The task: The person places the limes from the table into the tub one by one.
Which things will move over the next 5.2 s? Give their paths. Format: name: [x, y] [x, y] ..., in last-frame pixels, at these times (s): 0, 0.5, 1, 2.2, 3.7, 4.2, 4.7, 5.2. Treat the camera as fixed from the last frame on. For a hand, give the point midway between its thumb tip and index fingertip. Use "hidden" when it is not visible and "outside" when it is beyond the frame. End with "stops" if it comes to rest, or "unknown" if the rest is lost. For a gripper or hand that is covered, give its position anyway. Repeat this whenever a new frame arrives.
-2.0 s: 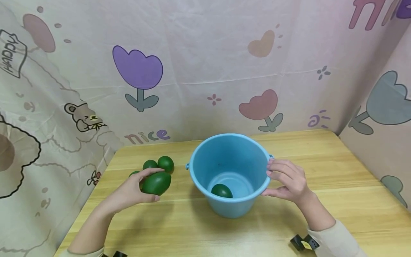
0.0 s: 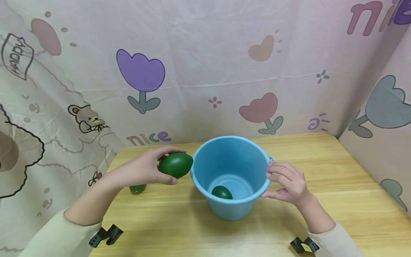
green lime: [176, 165] [191, 164] [204, 166] [224, 181] stops
left hand: [177, 169] [191, 167] [205, 170] [221, 148] [196, 142] [182, 143] [171, 147] [160, 154]

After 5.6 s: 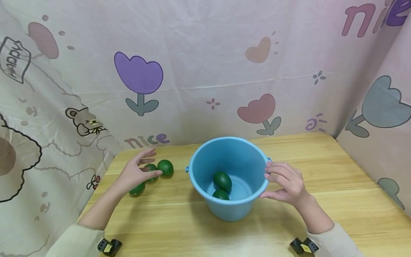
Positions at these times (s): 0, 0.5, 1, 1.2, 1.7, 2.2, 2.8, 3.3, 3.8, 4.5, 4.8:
left hand: [153, 160] [148, 167] [143, 169] [140, 170] [136, 173] [127, 177] [128, 180] [131, 181] [130, 184] [132, 190] [132, 192]

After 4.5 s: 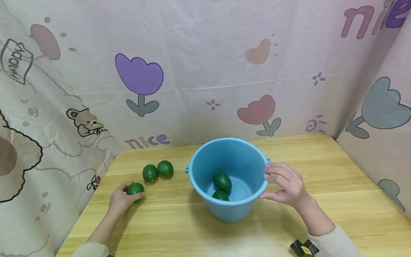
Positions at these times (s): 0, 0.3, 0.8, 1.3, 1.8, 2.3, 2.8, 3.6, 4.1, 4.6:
green lime: [135, 193] [135, 194] [136, 197] [136, 202] [142, 203] [154, 205] [158, 199] [158, 191] [156, 181] [159, 172]
left hand: [132, 190] [132, 192] [134, 196] [135, 200] [141, 202] [153, 205] [159, 200] [159, 191] [157, 180] [160, 172]

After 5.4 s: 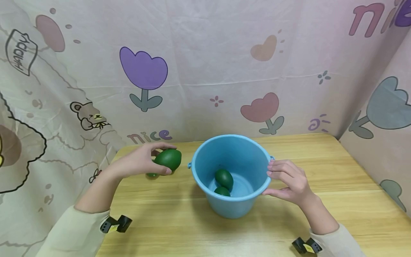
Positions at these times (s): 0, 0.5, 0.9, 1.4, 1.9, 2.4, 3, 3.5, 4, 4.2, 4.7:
green lime: [168, 160] [181, 155] [196, 153] [209, 154] [219, 154] [240, 182] stops
left hand: [169, 161] [182, 156] [197, 154] [211, 155] [221, 156] [221, 149] [214, 145] [206, 145] [197, 143] [193, 144] [181, 147]

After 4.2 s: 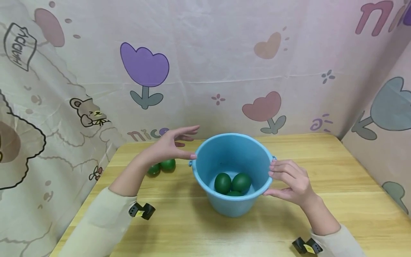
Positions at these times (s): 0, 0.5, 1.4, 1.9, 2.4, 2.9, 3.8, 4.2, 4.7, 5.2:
left hand: [194, 143] [182, 146] [167, 144] [160, 145] [157, 148] [153, 152] [148, 157] [146, 159] [150, 162] [150, 164]

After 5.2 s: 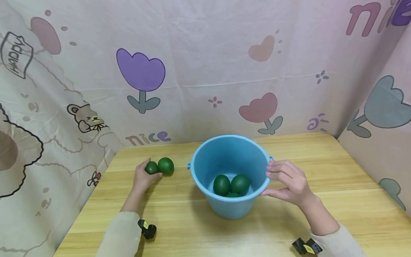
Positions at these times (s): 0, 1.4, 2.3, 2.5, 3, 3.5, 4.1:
green lime: [152, 169] [148, 174] [148, 183] [149, 185] [151, 188] [150, 188] [156, 190]
left hand: [148, 167] [144, 174] [145, 184] [146, 186] [150, 189] [149, 189] [156, 192]

